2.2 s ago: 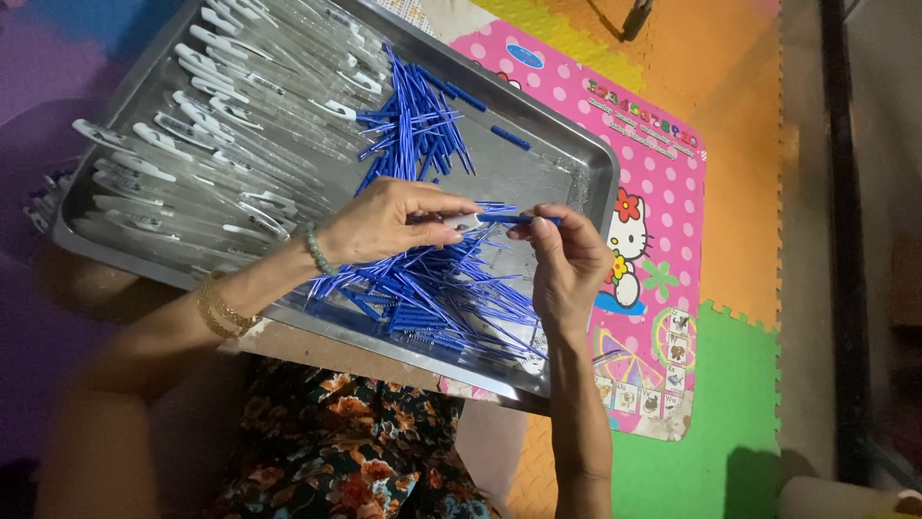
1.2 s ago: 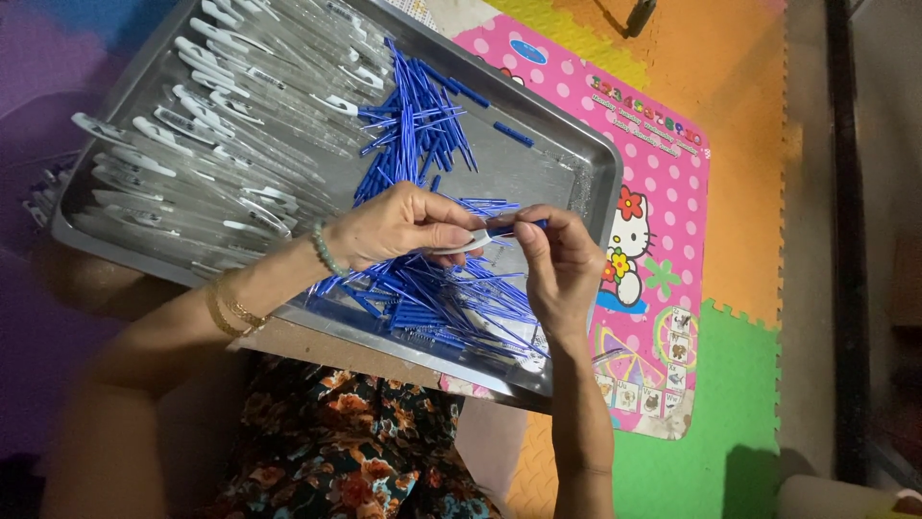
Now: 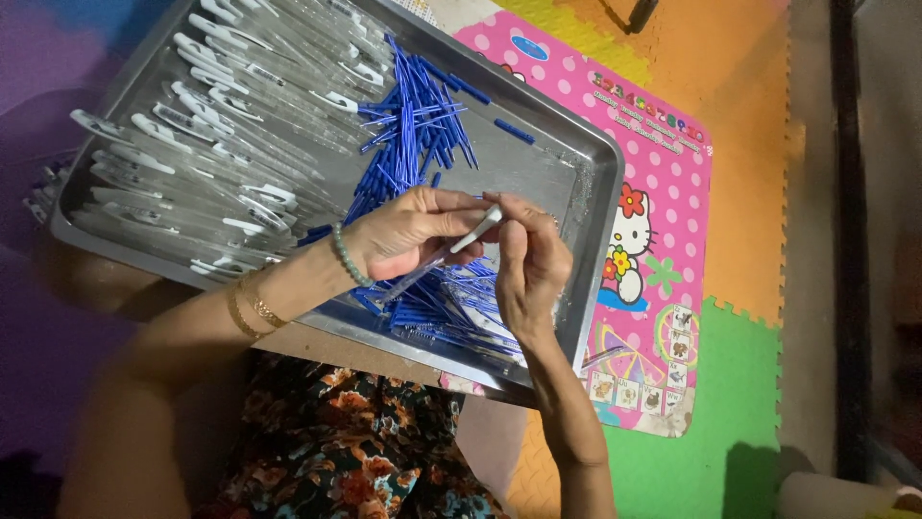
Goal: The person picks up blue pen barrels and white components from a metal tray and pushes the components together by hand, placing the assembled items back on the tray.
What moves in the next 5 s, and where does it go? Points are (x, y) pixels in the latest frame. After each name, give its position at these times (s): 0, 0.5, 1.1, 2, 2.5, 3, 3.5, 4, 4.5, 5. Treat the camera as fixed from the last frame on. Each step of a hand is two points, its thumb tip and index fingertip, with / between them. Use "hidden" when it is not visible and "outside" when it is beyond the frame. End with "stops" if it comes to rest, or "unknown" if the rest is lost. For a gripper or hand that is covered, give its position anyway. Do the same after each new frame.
clear pen barrel with white clip: (448, 251) (449, 244) (471, 224) (473, 224) (473, 231) (474, 229) (474, 228) (472, 239) (465, 247) (462, 259)
short blue pen plunger: (498, 211) (502, 204) (506, 201) (511, 202) (518, 208) (524, 203) (512, 205) (534, 223) (526, 227) (522, 236)
left hand: (479, 219)/(499, 210) (476, 222)/(497, 214) (468, 219)/(490, 230) (471, 215)/(485, 242) (476, 221)/(486, 252) (474, 217)/(486, 248) (473, 220)/(482, 249) (463, 238)/(470, 264) (451, 250)/(483, 231) (447, 265)/(488, 238)
right hand: (517, 219)/(506, 201) (510, 200)/(503, 194) (521, 202)/(505, 200) (518, 206)/(507, 197) (528, 194)/(512, 196) (538, 186)/(525, 189) (523, 212)/(513, 200) (590, 199)/(574, 209) (572, 202)/(563, 214) (569, 208)/(561, 220)

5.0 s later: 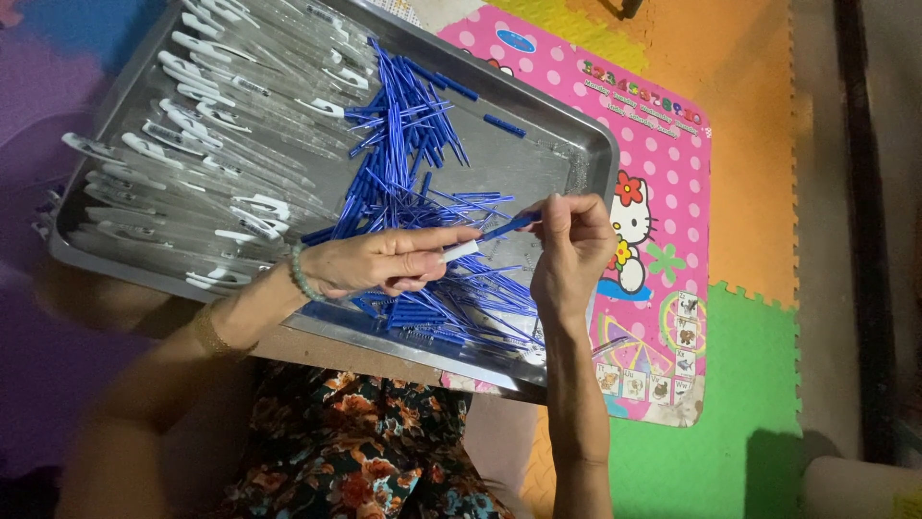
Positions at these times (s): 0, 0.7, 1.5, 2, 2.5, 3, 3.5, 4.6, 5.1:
clear pen barrel with white clip: (452, 254) (452, 254) (460, 259) (457, 247) (472, 253) (468, 245) (475, 253) (469, 261) (461, 263)
short blue pen plunger: (511, 226) (505, 232) (505, 240) (505, 239) (506, 238) (507, 229) (509, 238) (497, 246) (526, 236)
left hand: (437, 260)/(478, 231) (436, 256)/(476, 232) (443, 261)/(485, 240) (446, 249)/(484, 239) (461, 255)/(494, 257) (461, 249)/(488, 259) (459, 254)/(496, 246) (452, 271)/(488, 236) (443, 269)/(484, 242)
right hand: (556, 195)/(550, 209) (535, 215)/(526, 201) (524, 229)/(522, 216) (503, 249)/(488, 227) (517, 235)/(507, 229) (518, 235)/(510, 224) (523, 230)/(519, 225) (518, 228)/(529, 230) (577, 218)/(574, 210)

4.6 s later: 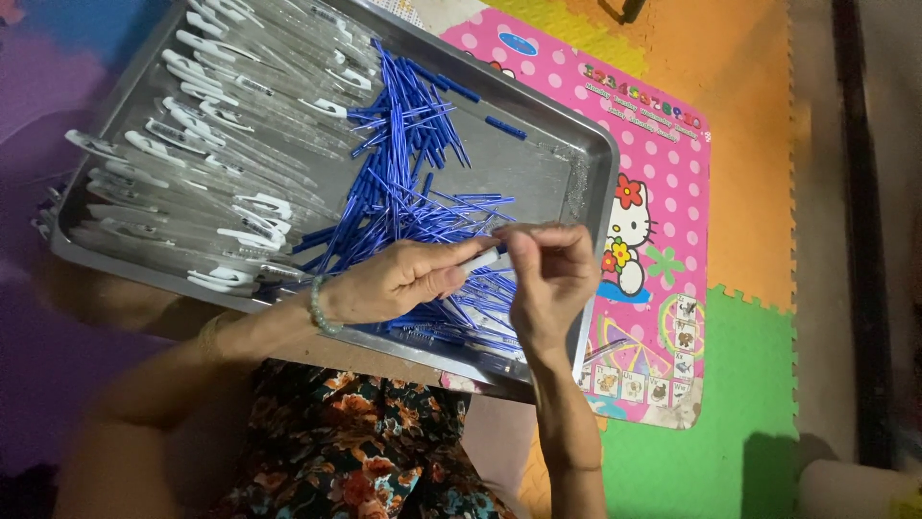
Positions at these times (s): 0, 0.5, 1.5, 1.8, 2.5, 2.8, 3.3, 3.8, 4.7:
short blue pen plunger: (503, 248) (531, 239) (508, 248) (512, 250) (510, 250) hidden hidden hidden hidden
left hand: (457, 272)/(493, 238) (448, 270)/(489, 244) (442, 269)/(483, 245) (449, 268)/(487, 254) (461, 273)/(485, 249) (461, 273)/(487, 250) (186, 341)/(197, 194) (130, 322)/(143, 217) (439, 218)/(443, 215)
right hand: (523, 230)/(534, 232) (582, 221)/(580, 213) (540, 235)/(547, 227) (539, 240)/(546, 233) (535, 242)/(542, 237) (511, 268)/(509, 245) (577, 248)/(581, 229) (516, 221)/(513, 213) (470, 236)/(464, 229)

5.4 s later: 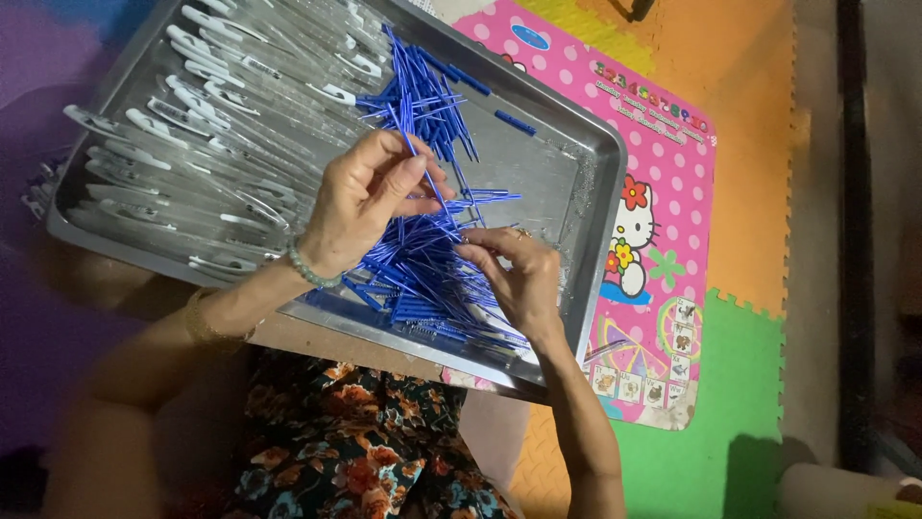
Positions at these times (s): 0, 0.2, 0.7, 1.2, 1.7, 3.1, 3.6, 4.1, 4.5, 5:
thin blue ink refill: (429, 179) (434, 185) (436, 188) (449, 201) (515, 203) (487, 218) (471, 180) hidden hidden hidden
clear pen barrel with white clip: (333, 92) (333, 92) (333, 92) (333, 92) (330, 93) (462, 219) (449, 218) (440, 207) (443, 216) (442, 221)
short blue pen plunger: (514, 123) (514, 123) (514, 123) (514, 123) (514, 123) (514, 123) (514, 123) (508, 177) (490, 235) (468, 238)
left hand: (421, 159)/(433, 156) (428, 163)/(440, 160) (432, 170)/(442, 167) (455, 201)/(462, 198) (314, 113)/(324, 87) (458, 228)/(469, 214) (455, 227)/(459, 207) (444, 224)/(450, 204) (459, 240)/(461, 235) (461, 243)/(464, 236)
right hand: (455, 248)/(458, 238) (456, 247)/(459, 238) (456, 249)/(457, 241) (454, 246)/(458, 239) (480, 248)/(484, 236) (488, 225)/(499, 217) (519, 154)/(524, 134) (519, 184)/(521, 181) (490, 241)/(492, 224) (485, 250)/(483, 241)

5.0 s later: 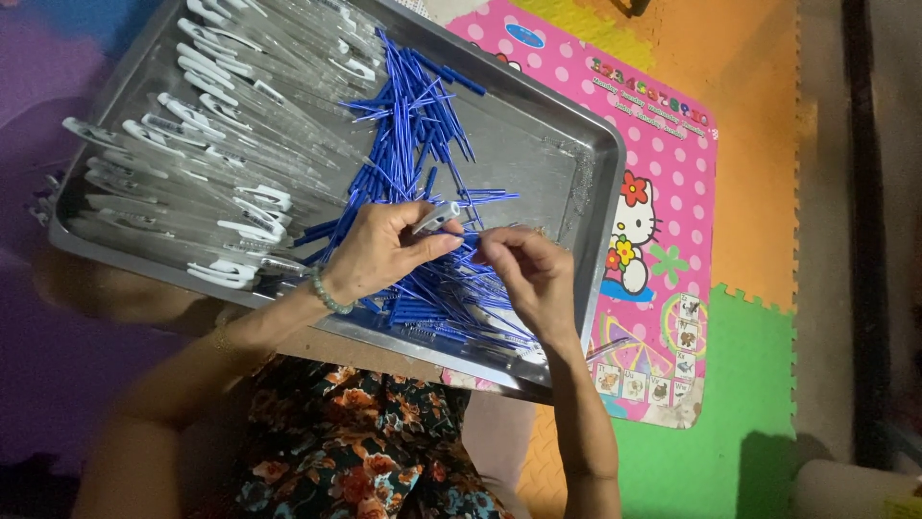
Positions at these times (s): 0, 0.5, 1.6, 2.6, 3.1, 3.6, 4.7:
clear pen barrel with white clip: (432, 219) (447, 229) (456, 247) (319, 156) hidden hidden hidden
short blue pen plunger: (461, 236) (522, 233) (515, 234) hidden hidden hidden hidden
left hand: (453, 241)/(457, 234) (457, 250)/(457, 265) (459, 259)/(470, 244) (281, 192)/(317, 178) unknown
right hand: (478, 248)/(476, 239) (494, 259)/(504, 218) (515, 231)/(515, 213) (529, 242)/(566, 197) (492, 232)/(491, 221) (417, 209)/(421, 204) (515, 240)/(518, 232)

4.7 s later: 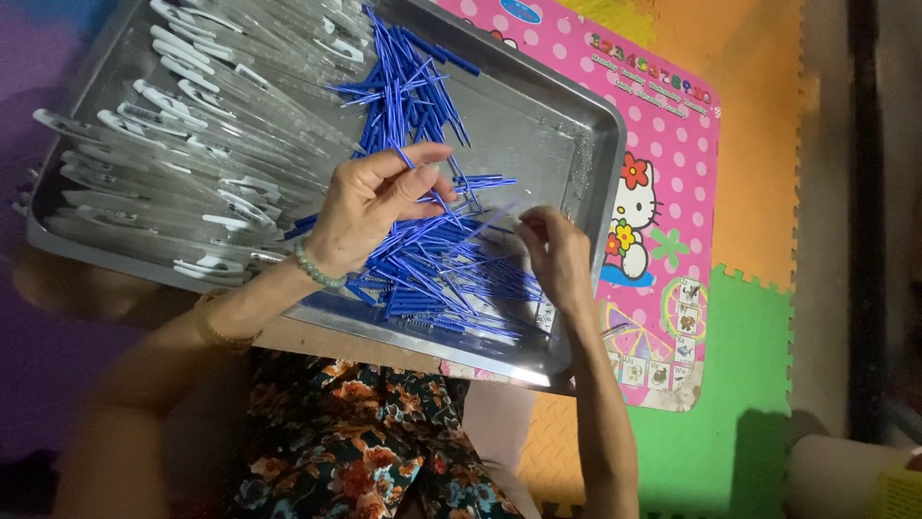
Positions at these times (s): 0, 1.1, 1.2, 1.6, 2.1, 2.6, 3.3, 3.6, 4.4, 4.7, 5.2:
thin blue ink refill: (428, 185) (444, 185) (445, 186) (461, 198) (519, 206) (553, 215) (596, 247) (621, 238) (618, 227) (516, 186) hidden
clear pen barrel with white clip: hidden hidden hidden hidden hidden hidden (436, 168) (456, 192) (474, 225) (467, 214) (455, 190)
left hand: (436, 171)/(451, 150) (444, 153)/(458, 127) (444, 153)/(458, 128) (476, 195)/(490, 185) (334, 111)/(334, 92) (340, 60)/(336, 47) (368, 117)/(365, 111) (391, 153)/(395, 140) (452, 229)/(465, 218) (455, 222)/(466, 209) (443, 208)/(454, 193)
right hand: (514, 231)/(517, 222) (496, 248)/(493, 237) (495, 248)/(493, 236) (459, 260)/(469, 241) (484, 247)/(481, 238) (501, 238)/(497, 233) (535, 225)/(544, 220) (552, 221)/(560, 217) (533, 220)/(546, 215) (521, 207)/(533, 149) (516, 185)/(517, 179)

